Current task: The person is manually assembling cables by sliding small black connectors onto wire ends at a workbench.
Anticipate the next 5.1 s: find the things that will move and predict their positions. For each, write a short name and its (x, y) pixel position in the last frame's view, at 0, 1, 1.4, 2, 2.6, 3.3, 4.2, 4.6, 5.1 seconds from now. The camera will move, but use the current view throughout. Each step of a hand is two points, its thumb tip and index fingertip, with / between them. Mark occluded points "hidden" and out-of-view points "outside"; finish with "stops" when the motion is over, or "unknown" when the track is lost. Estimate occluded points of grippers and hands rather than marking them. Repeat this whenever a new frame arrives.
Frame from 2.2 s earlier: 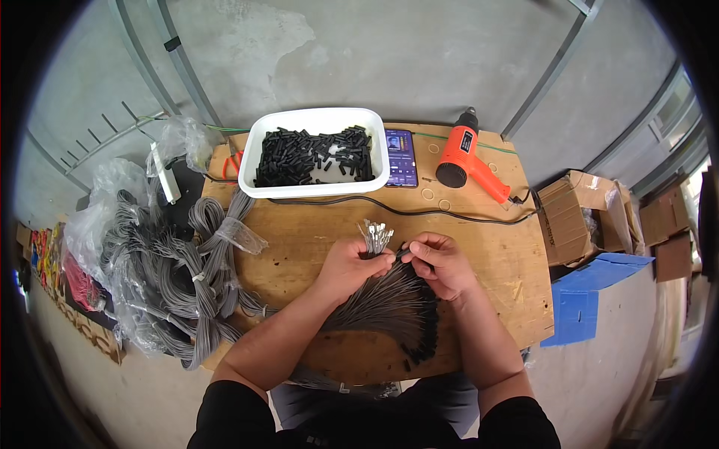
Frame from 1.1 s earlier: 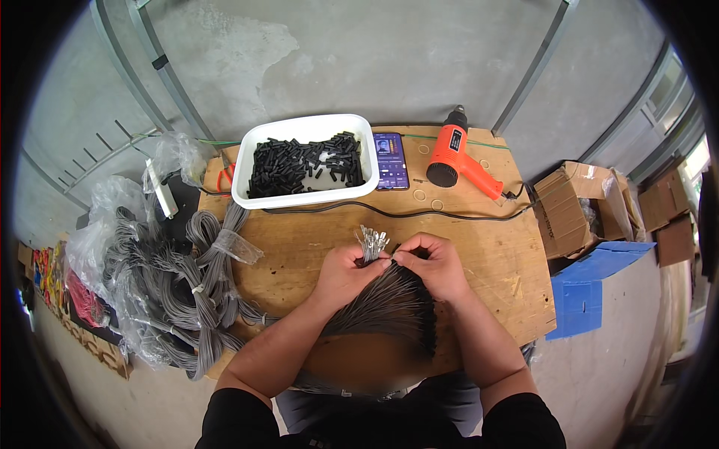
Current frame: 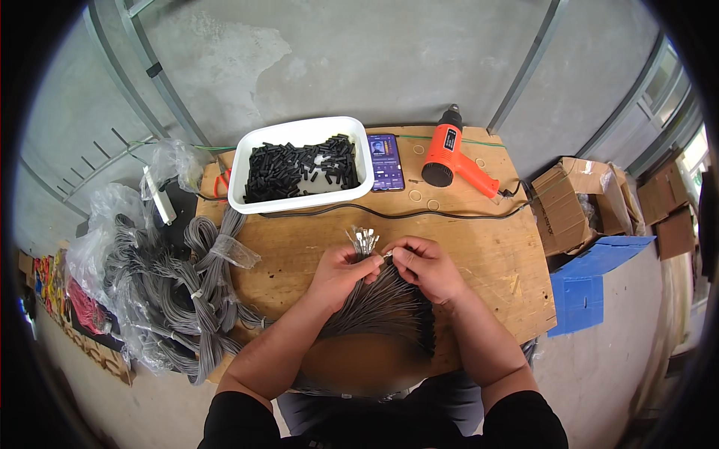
right hand: (397, 248)/(387, 253) (419, 236)/(403, 235) (425, 228)/(412, 227) (425, 225)/(412, 228) (404, 246)/(398, 238) (401, 249)/(395, 241) (401, 254)/(395, 250) (406, 247)/(400, 239) (412, 238)/(404, 242)

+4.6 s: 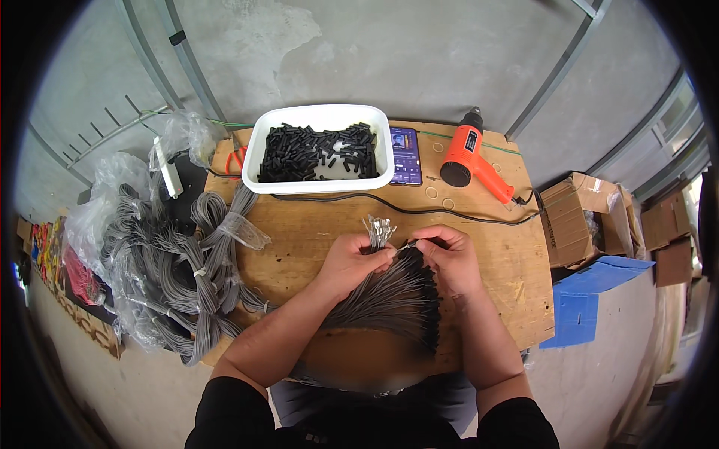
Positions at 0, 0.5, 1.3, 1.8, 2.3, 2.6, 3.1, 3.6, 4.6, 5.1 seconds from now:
small black connector sleeve: hidden hidden hidden hidden hidden (437, 229) (413, 240) (411, 241) (416, 243) (416, 244)
right hand: (420, 243)/(415, 234) (427, 234)/(419, 238) (429, 233)/(422, 236) (415, 243)/(416, 244) (418, 245)/(418, 241) (441, 228)/(439, 221) (422, 240)/(416, 232) (417, 243)/(415, 234) (422, 240)/(420, 233) (428, 235)/(421, 236)

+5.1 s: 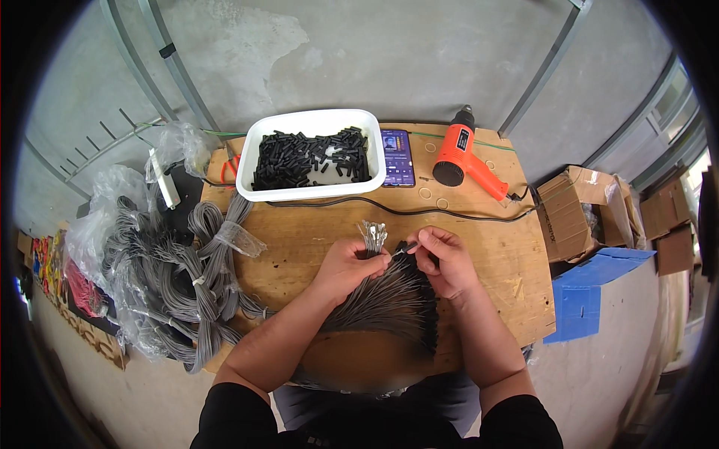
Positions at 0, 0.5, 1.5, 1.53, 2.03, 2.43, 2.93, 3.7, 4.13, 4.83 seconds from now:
right hand: (421, 236)/(415, 237) (417, 239)/(410, 244) (409, 249)/(407, 240) (408, 249)/(407, 240) (405, 255)/(408, 250) (408, 251)/(414, 245) (434, 234)/(430, 232) (429, 227)/(420, 224) (411, 247)/(407, 238) (410, 246)/(405, 237)

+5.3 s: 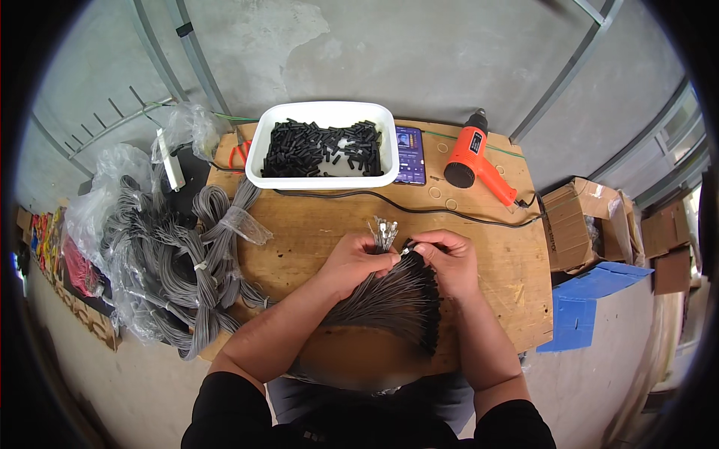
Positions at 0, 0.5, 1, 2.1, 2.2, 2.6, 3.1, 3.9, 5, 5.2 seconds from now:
left hand: (397, 257)/(396, 257) (398, 259)/(397, 259) (396, 257)/(396, 256) (395, 260)/(396, 259) (395, 260)/(394, 260) (394, 256)/(395, 257) (394, 257)/(393, 253) (394, 256)/(397, 250) (389, 244)/(387, 245) (389, 243)/(388, 246)

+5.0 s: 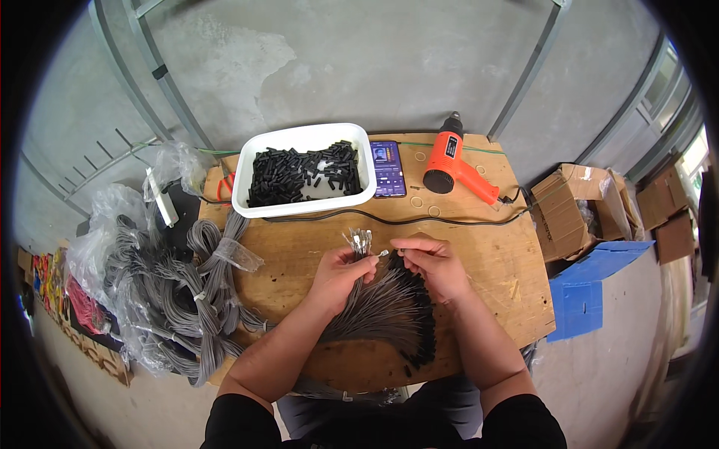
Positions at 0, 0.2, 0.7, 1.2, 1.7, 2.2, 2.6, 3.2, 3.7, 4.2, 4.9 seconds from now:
left hand: (375, 258)/(374, 259) (375, 257)/(374, 259) (380, 263)/(379, 263) (381, 265)/(381, 264) (382, 265)/(384, 265) (382, 270)/(382, 270) (383, 270)/(382, 272) (383, 269)/(383, 269) (382, 269)/(383, 268) (382, 271)/(382, 268) (370, 251)/(376, 250)
right hand: (408, 250)/(398, 242) (406, 253)/(400, 243) (403, 256)/(399, 247) (403, 256)/(396, 248) (407, 251)/(402, 243) (412, 245)/(403, 249) (406, 249)/(396, 253) (406, 250)/(395, 255) (406, 252)/(394, 257) (409, 245)/(403, 256) (390, 273)/(390, 267)

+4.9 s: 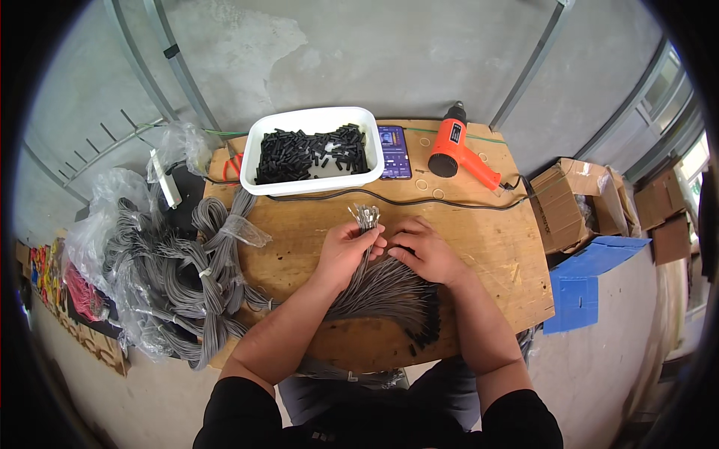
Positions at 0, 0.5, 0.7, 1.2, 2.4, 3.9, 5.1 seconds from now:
bundle of grey wires: (371, 291) (379, 286) (377, 288) (371, 297) (375, 295) (386, 305) (388, 309)
handful of black connector sleeves: hidden hidden hidden (286, 159) (391, 130) (448, 286) (452, 287)
left hand: (376, 230)/(381, 229) (388, 231)/(389, 231) (385, 232)/(387, 231) (388, 228)/(387, 240) (399, 245)/(400, 244) (409, 272)/(402, 278) (414, 283)/(409, 282)
right hand: (395, 252)/(395, 246) (405, 221)/(404, 211) (361, 175)/(357, 160) (283, 176)/(285, 153) (382, 110)/(376, 113) (439, 276)/(437, 268) (435, 277)/(433, 268)

